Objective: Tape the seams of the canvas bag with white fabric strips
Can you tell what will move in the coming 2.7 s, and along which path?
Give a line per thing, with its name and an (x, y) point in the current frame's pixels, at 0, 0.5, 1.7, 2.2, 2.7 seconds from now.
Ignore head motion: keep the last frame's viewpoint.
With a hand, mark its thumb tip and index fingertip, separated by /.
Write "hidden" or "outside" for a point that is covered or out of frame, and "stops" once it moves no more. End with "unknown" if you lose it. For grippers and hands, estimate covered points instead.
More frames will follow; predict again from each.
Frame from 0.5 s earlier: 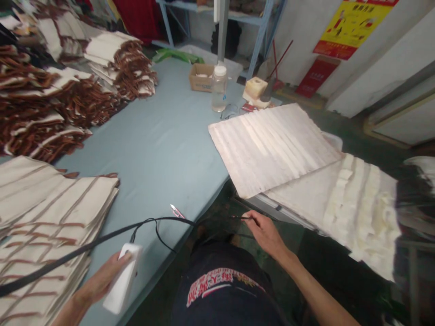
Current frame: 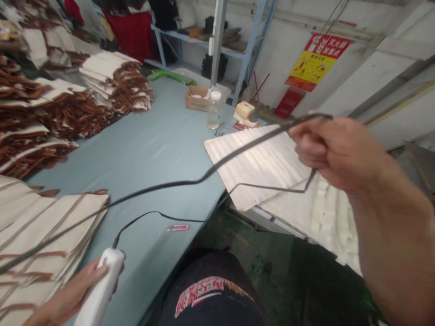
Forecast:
white power bank: (100, 290) (114, 280) hidden hidden hidden
black cable: (272, 136) (192, 183) (195, 177) (198, 174) (202, 171)
left hand: (110, 266)/(111, 266) (133, 255)/(127, 263) unknown
right hand: (296, 116)/(290, 139) (188, 170)/(189, 178) (186, 221)/(187, 219) unknown

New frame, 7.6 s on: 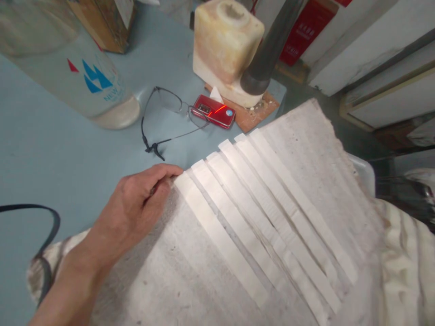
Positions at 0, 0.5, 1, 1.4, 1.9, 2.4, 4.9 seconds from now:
white fabric strip: (219, 237) (219, 237) (219, 237) (219, 237) (212, 222) (214, 224) (223, 239)
left hand: (170, 179)/(183, 179) (169, 179)/(179, 173) (166, 181)/(168, 161) (169, 190)/(168, 163) (170, 188)/(169, 167) (191, 270)/(190, 250) (214, 268)/(217, 268)

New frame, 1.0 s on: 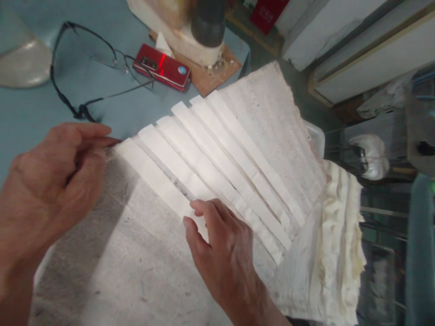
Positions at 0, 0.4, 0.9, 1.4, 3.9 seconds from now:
white fabric strip: (167, 191) (167, 191) (168, 192) (166, 192) (180, 208)
left hand: (101, 151)/(109, 132) (105, 161)/(109, 135) (108, 159)/(111, 139) (144, 239)/(146, 222) (175, 235)/(179, 234)
right hand: (194, 213)/(189, 209) (186, 203)/(183, 198) (185, 201)/(182, 204) (186, 203)/(179, 208) (195, 223)/(191, 231)

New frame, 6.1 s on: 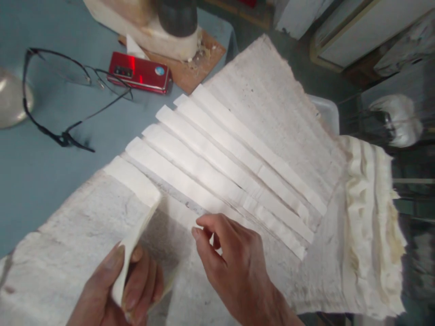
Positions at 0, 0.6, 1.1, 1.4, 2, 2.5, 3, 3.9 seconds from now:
white fabric strip: hidden hidden (130, 242) (129, 240) (127, 239) (135, 237) (136, 237) (148, 232)
right hand: (202, 226)/(196, 230) (179, 205)/(177, 205) (181, 199)/(179, 208) (185, 204)/(177, 212) (185, 198)/(181, 205) (186, 198)/(183, 207) (185, 208)/(177, 213) (187, 217)/(191, 235)

